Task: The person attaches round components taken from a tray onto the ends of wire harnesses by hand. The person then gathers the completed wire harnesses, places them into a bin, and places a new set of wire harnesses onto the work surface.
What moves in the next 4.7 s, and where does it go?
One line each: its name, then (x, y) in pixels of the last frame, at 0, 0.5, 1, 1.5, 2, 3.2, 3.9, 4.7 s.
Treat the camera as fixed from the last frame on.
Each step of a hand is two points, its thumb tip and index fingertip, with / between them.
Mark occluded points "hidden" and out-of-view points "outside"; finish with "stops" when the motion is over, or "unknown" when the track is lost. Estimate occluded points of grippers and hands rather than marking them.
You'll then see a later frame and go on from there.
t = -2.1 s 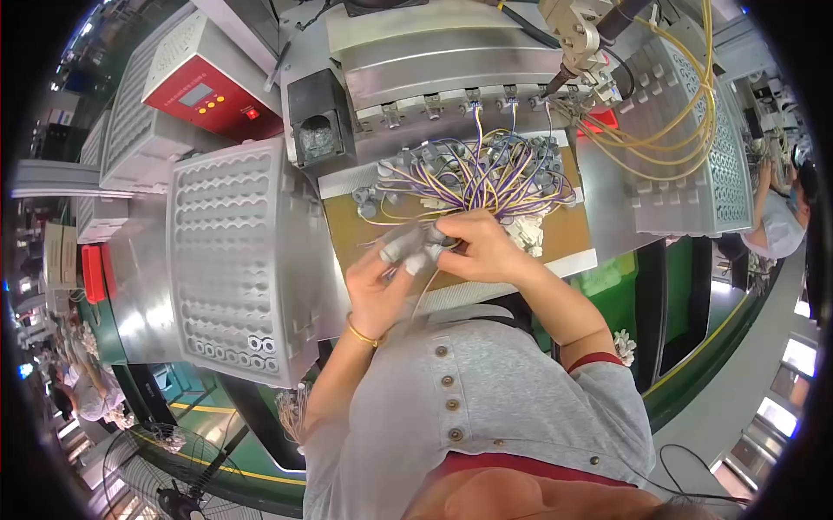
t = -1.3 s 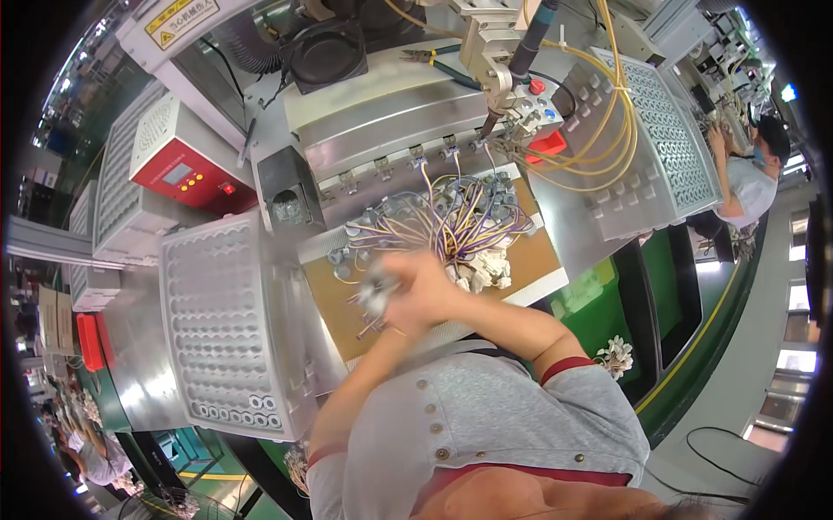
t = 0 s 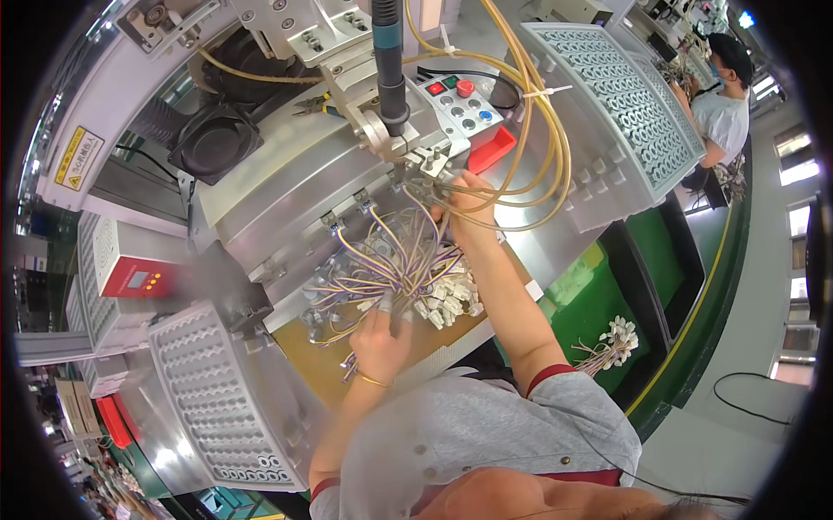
purple and yellow wire harness: hidden hidden hidden hidden hidden (334, 345) (351, 340) (351, 348)
left hand: (402, 316)/(388, 290) (343, 287)/(340, 289) (313, 337)/(299, 320) (314, 345)/(304, 329) (316, 357)/(305, 347) (253, 456)/(252, 462) (317, 370)/(302, 350) (329, 364)/(318, 348)
right hand: (450, 175)/(447, 177) (468, 180)/(467, 186) (350, 340)/(331, 335) (351, 320)/(336, 312) (341, 336)/(333, 327) (347, 343)/(345, 337) (340, 347)/(339, 341) (344, 364)/(345, 352)

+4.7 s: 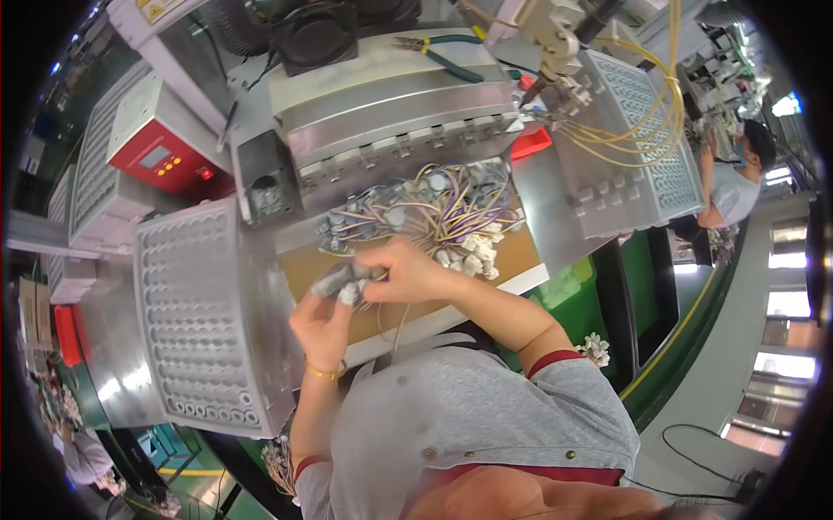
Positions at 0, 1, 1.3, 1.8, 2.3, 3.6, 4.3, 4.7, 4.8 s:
purple and yellow wire harness: (377, 277) (365, 281) (356, 276) (353, 264) (375, 217) hidden (345, 197) stops
round gray component: (351, 277) (318, 286) (320, 280) (322, 268) (350, 192) hidden (334, 174) stops
round gray component: hidden hidden hidden hidden hidden hidden (324, 286) (343, 280) (345, 282)
left hand: (348, 291)/(340, 271) (317, 289)/(319, 275) (320, 282)/(325, 268) (308, 265)/(315, 255) (365, 267)/(360, 252) (179, 393)/(170, 391) (330, 294)/(319, 269) (348, 292)/(335, 265) (349, 291)/(337, 265)
right hand: (367, 291)/(371, 280) (527, 122)/(530, 109) (462, 201)/(460, 182) (345, 268)/(345, 266) (365, 192)/(369, 198) (377, 258)/(367, 253) (364, 272)/(367, 267) (364, 278)/(370, 272) (365, 282)/(371, 275)

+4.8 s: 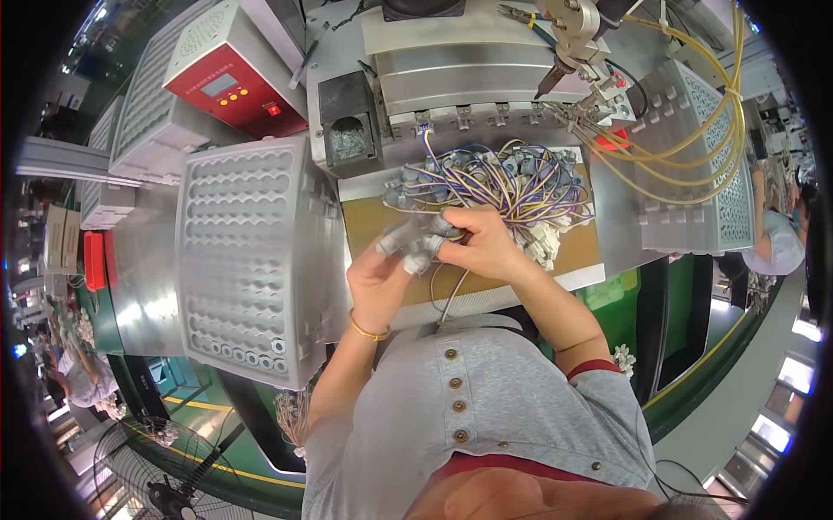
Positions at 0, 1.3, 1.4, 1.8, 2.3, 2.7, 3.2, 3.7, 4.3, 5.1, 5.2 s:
purple and yellow wire harness: (453, 240) (478, 207) (491, 185) (473, 167) (470, 155) stops
purple and yellow wire harness: hidden hidden hidden hidden (429, 237) (451, 233) (437, 233) (467, 234) (475, 236) (463, 237) (466, 231)
round gray component: (419, 243) (462, 184) (478, 151) (466, 132) (465, 123) stops
round gray component: hidden hidden hidden hidden hidden hidden hidden (420, 235) (440, 236) (434, 230) (434, 222)
left hand: (417, 252)/(410, 224) (434, 234)/(441, 217) (445, 239)/(448, 222) (433, 251)/(435, 243) (396, 251)/(397, 227) (229, 310)/(221, 307) (219, 328)/(208, 316) (415, 249)/(412, 219) (430, 258)/(424, 223) (424, 239)/(428, 224) (420, 233)/(426, 216)
right hand: (436, 246)/(443, 240) (464, 192)/(457, 189) (480, 159)/(477, 162) (478, 137)/(472, 138) (447, 239)/(447, 222) (459, 223)/(453, 214) (448, 234)/(442, 224) (449, 237)/(451, 232) (455, 237)/(467, 235) (449, 250)/(447, 242) (450, 242)/(444, 233)

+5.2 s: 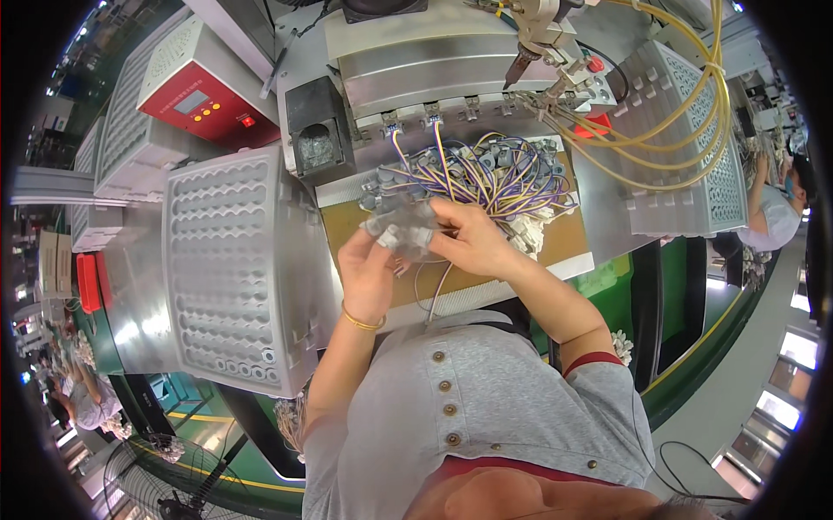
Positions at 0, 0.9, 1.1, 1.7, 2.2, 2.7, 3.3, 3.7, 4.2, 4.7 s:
purple and yellow wire harness: (442, 230) (481, 169) (479, 157) (478, 153) (459, 204) (494, 172) (479, 156) (481, 147) stops
purple and yellow wire harness: hidden hidden hidden hidden hidden hidden hidden (421, 241) (417, 246) (425, 261)
round gray component: (409, 224) (475, 124) (475, 117) (478, 116) (428, 190) (479, 127) (475, 116) stops
left hand: (396, 235)/(401, 217) (407, 266)/(409, 249) (389, 267)/(391, 250) (388, 259)/(392, 240) (462, 228)/(459, 215) (442, 244)/(441, 243) (415, 253)/(419, 246) (385, 261)/(383, 242) (360, 272)/(348, 252) (259, 335)/(251, 328)
right hand: (428, 242)/(421, 234) (487, 130)/(480, 130) (491, 130)/(484, 136) (494, 137)/(485, 138) (431, 203)/(433, 189) (492, 140)/(489, 140) (485, 125)/(481, 129) (453, 229)/(462, 229) (443, 245)/(438, 231) (408, 280)/(415, 275)

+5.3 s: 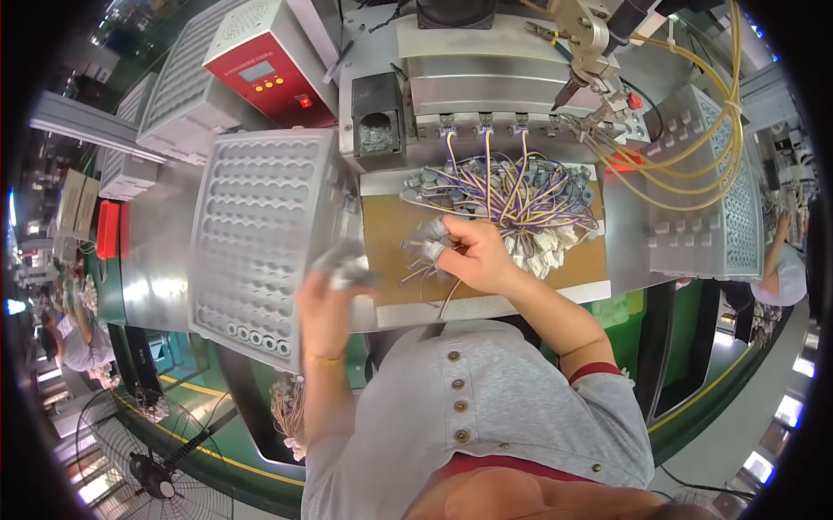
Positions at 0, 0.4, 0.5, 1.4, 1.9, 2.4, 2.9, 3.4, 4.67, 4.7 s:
purple and yellow wire harness: (449, 248) (459, 248) (458, 248) (561, 196) (550, 170) (559, 156) stops
purple and yellow wire harness: hidden hidden hidden hidden hidden hidden (423, 264) (408, 266) (453, 252) (454, 252)
round gray component: (351, 266) (416, 251) (418, 252) (560, 163) (553, 132) stops
left hand: (346, 277)/(339, 252) (413, 266)/(407, 230) (416, 268)/(410, 231) (470, 249)/(470, 223) (462, 256)/(464, 238) (438, 271)/(440, 251) (384, 283)/(385, 270) (261, 306)/(249, 297) (415, 275)/(406, 238) (414, 274)/(406, 238)
right hand: (433, 254)/(425, 243) (435, 254)/(440, 250) (436, 256)/(444, 251) (556, 169)/(555, 168) (556, 142)/(553, 141) (635, 141)/(643, 133) (584, 207)/(582, 194) (426, 267)/(423, 264) (434, 259)/(439, 250) (435, 259)/(440, 251)

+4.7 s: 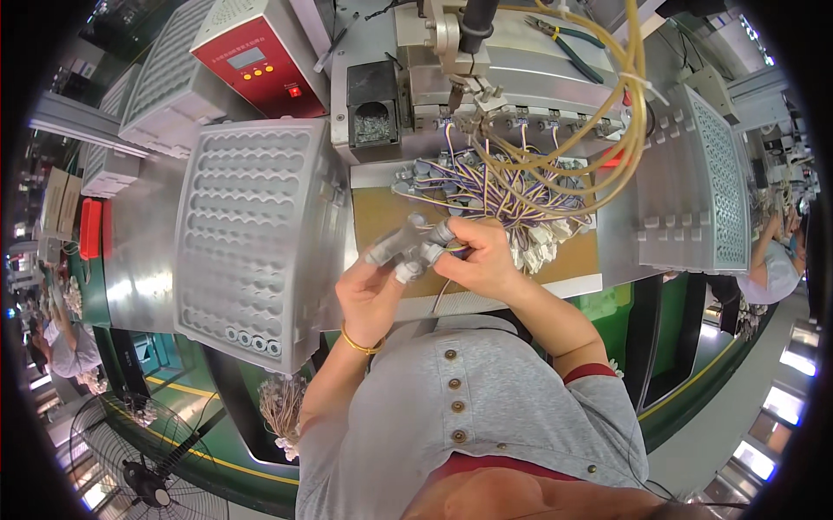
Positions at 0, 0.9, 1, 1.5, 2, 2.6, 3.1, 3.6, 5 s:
purple and yellow wire harness: (456, 247) (462, 248) (468, 245) (575, 185) (581, 168) (586, 151) stops
purple and yellow wire harness: hidden hidden hidden hidden hidden (451, 260) (455, 245) (484, 244) (492, 247)
round gray component: (416, 247) (427, 240) (434, 237) (590, 148) (582, 131) stops
round gray component: hidden hidden hidden hidden hidden hidden (224, 320) (442, 242) (460, 247)
left hand: (412, 270)/(403, 232) (413, 252)/(415, 228) (417, 248)/(423, 224) (456, 257)/(464, 241) (415, 264)/(426, 244) (228, 305)/(211, 298) (243, 314)/(224, 297) (441, 255)/(437, 225) (453, 264)/(450, 228)
right hand: (432, 254)/(438, 245) (438, 255)/(442, 249) (444, 251)/(442, 241) (587, 152)/(584, 158) (584, 146)/(579, 150) (477, 259)/(479, 252) (469, 242)/(468, 233) (467, 244)/(471, 242) (481, 251)/(493, 244)

